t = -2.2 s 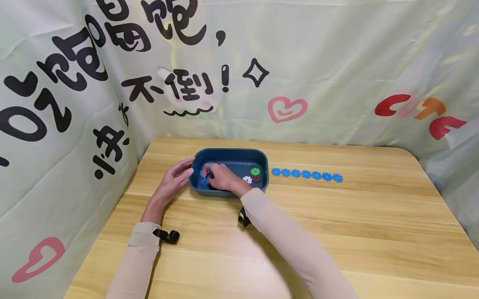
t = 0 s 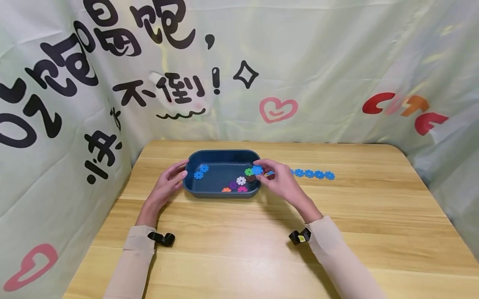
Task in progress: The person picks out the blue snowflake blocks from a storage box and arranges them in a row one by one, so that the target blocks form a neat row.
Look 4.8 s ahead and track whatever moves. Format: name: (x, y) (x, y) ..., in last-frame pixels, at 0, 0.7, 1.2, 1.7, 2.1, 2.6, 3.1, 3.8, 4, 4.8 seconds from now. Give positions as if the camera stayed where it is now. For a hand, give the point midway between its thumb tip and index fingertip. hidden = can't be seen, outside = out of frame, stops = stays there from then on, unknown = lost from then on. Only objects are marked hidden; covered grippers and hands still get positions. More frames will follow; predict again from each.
blue snowflake block: (257, 170) (306, 164) (335, 161) (344, 167) (344, 171) (342, 174) (340, 175) hidden hidden (341, 175)
right hand: (259, 171) (309, 164) (340, 160) (349, 167) (349, 172) (347, 176) (346, 176) (339, 164) (333, 160) (286, 159)

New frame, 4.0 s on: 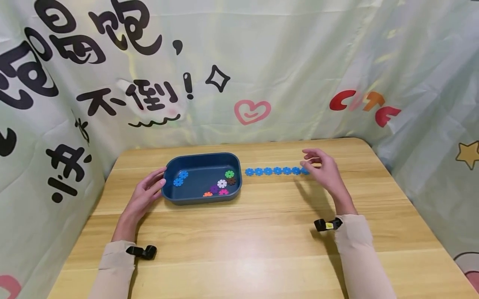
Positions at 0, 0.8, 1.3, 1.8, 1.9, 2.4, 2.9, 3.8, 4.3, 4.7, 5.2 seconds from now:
blue snowflake block: (178, 182) (178, 182) (178, 182) (178, 182) (178, 182) (178, 182) (178, 185) (181, 184) (187, 178) (197, 174) (212, 172)
right hand: (306, 157) (262, 158) (234, 163) (206, 169) (200, 170) (184, 175) (181, 183) (185, 181) (191, 175) (199, 173) (213, 173)

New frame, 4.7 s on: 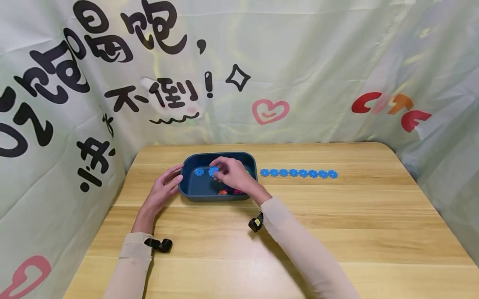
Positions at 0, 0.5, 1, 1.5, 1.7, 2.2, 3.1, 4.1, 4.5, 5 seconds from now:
blue snowflake block: (214, 172) (228, 171) (244, 170) (263, 168) (271, 167) (294, 163) (334, 162) (344, 172) stops
right hand: (215, 171) (230, 172) (246, 170) (265, 169) (274, 168) (296, 163) (339, 161) (349, 173) (348, 173) (345, 163)

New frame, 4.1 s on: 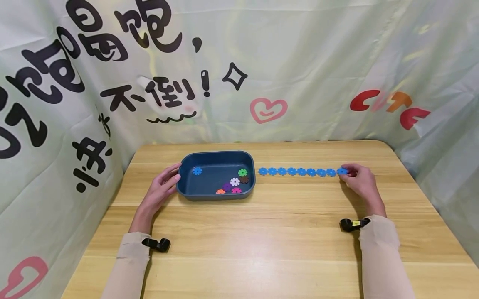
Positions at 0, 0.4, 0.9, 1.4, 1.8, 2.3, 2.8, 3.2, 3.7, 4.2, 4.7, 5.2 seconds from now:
right hand: (347, 172) (347, 172) (343, 162) (323, 155) (303, 156) (273, 159) (243, 160) (222, 161) (207, 162) (201, 170) (196, 178) (201, 175)

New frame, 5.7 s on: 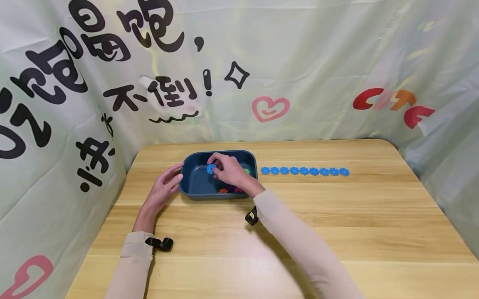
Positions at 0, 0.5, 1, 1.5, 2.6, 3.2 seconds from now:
blue snowflake block: (211, 169) (226, 165) (247, 161) (277, 161) (339, 160) (358, 166)
right hand: (213, 167) (227, 163) (249, 160) (279, 161) (344, 159) (363, 164)

